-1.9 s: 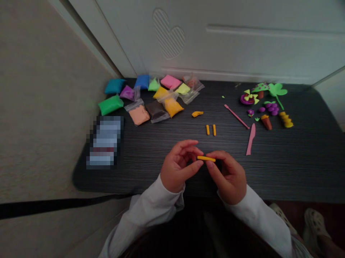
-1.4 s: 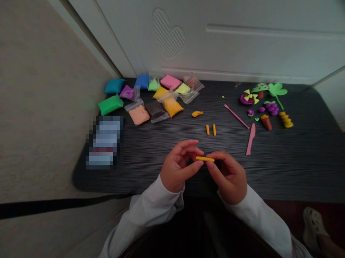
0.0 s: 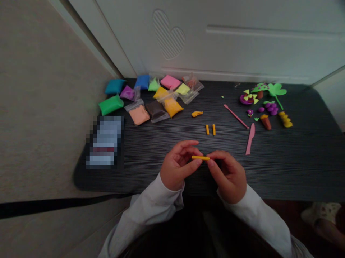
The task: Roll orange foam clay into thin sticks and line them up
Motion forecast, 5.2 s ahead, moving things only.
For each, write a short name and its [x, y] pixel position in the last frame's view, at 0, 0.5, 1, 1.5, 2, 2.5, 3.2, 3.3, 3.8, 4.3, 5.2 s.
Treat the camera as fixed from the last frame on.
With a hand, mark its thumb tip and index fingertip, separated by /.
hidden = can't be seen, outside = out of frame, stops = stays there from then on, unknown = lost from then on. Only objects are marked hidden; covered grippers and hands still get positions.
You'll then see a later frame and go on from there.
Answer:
right hand: [210, 164]/[207, 159] [208, 163]/[207, 156] [206, 166]/[205, 157] [204, 168]/[202, 163] [203, 167]/[201, 161] [204, 167]/[201, 160] [203, 166]/[201, 159] [204, 166]/[201, 159] [205, 165]/[202, 159] [203, 166]/[200, 160] [208, 166]/[203, 158]

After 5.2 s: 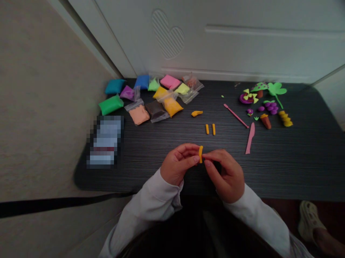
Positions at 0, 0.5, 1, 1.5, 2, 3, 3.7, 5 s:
long orange clay stick: [201, 154] [199, 139] [202, 127] stops
irregular orange clay lump: [197, 113] [197, 113] [197, 113] [197, 113] [197, 113] [197, 113] [197, 113] [209, 157]
left hand: [201, 158]/[199, 148] [202, 143]/[198, 135] [203, 130]/[201, 124] [202, 129]/[199, 122] [201, 134]/[202, 122] [201, 132]/[202, 122] [201, 127]/[200, 118] [211, 156]/[208, 157]
right hand: [207, 165]/[203, 158] [216, 161]/[214, 152] [221, 161]/[218, 154] [219, 162]/[216, 154] [218, 162]/[214, 155] [218, 161]/[213, 156] [218, 162]/[213, 156] [208, 161]/[206, 155]

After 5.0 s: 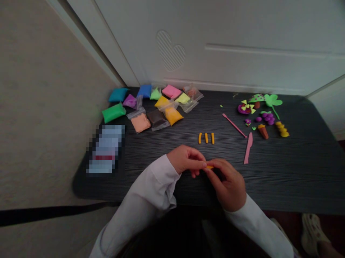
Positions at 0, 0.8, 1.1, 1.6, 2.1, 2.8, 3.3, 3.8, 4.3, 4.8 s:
irregular orange clay lump: [209, 167] [208, 163] [207, 166] [205, 157] [196, 139] [191, 136] [185, 133] [185, 133] [186, 132] [187, 131]
left hand: [210, 166]/[207, 167] [210, 166]/[206, 161] [211, 169]/[206, 165] [207, 157]/[201, 154] [198, 140]/[192, 138] [193, 136]/[190, 135] [183, 137]/[186, 132] [183, 137]/[185, 131] [183, 136]/[186, 130] [185, 135]/[187, 129]
right hand: [208, 171]/[205, 165] [214, 171]/[213, 162] [211, 172]/[208, 169] [222, 165]/[222, 156] [214, 169]/[215, 158] [215, 169]/[213, 163] [217, 169]/[214, 158] [215, 170]/[212, 166] [215, 169]/[211, 162] [215, 171]/[215, 164]

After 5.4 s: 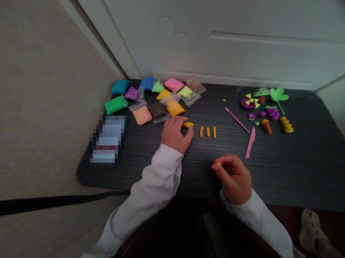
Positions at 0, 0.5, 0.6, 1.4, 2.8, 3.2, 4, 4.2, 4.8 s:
small orange clay piece: [218, 164] [221, 167] [222, 168] [207, 163] [203, 157] [206, 162] [201, 161] [199, 161] [196, 159]
left hand: [191, 127]/[189, 120] [201, 150]/[205, 146] [209, 164]/[216, 159] [210, 169]/[209, 161] [203, 158]/[204, 141] [205, 161]/[207, 146] [205, 163]/[208, 148] [204, 166]/[204, 148] [203, 165]/[202, 146]
right hand: [212, 166]/[216, 163] [219, 167]/[219, 170] [216, 167]/[220, 171] [224, 162]/[212, 171] [209, 166]/[209, 154] [207, 168]/[205, 157] [207, 168]/[202, 156] [207, 170]/[203, 157] [210, 168]/[208, 155]

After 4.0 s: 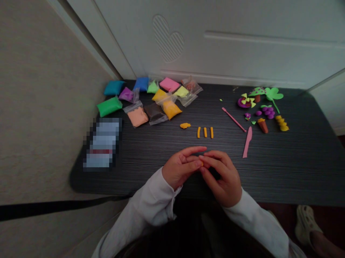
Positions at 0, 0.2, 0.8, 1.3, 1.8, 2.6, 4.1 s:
small orange clay piece: [198, 163] [197, 162] [194, 161] [196, 160] [201, 163] [208, 163] hidden
left hand: [203, 165]/[206, 149] [202, 168]/[201, 149] [201, 167]/[200, 147] [202, 164]/[200, 144] [204, 168]/[204, 150] [180, 146]/[181, 144] [182, 145]/[182, 144]
right hand: [205, 170]/[200, 158] [205, 171]/[201, 159] [208, 169]/[205, 157] [208, 169]/[206, 157] [202, 170]/[202, 161] [208, 173]/[208, 158] [205, 186]/[204, 163]

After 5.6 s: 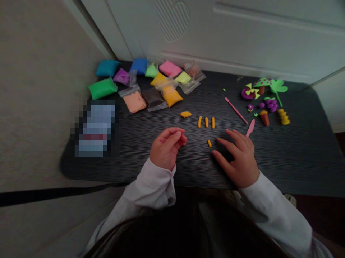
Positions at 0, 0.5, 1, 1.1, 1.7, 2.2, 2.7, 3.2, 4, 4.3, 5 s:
small orange clay piece: [209, 143] [210, 148] [220, 173] [223, 177] [223, 177] [223, 177] [221, 176] [209, 166] [205, 163] [199, 161] [201, 159]
left hand: [182, 133]/[182, 131] [199, 144]/[198, 137] [214, 180]/[215, 166] [215, 185]/[219, 167] [218, 183]/[231, 175] [216, 182]/[230, 168] [215, 182]/[231, 168] [203, 172]/[212, 156] [200, 168]/[206, 151] [196, 167]/[200, 149] [198, 164]/[197, 145]
right hand: [214, 154]/[217, 140] [214, 152]/[215, 149] [232, 180]/[237, 180] [236, 185]/[239, 186] [230, 181]/[232, 182] [229, 178]/[228, 178] [240, 178]/[239, 179] [252, 126]/[253, 124] [230, 131]/[224, 125] [233, 135]/[226, 126] [235, 136]/[238, 135]

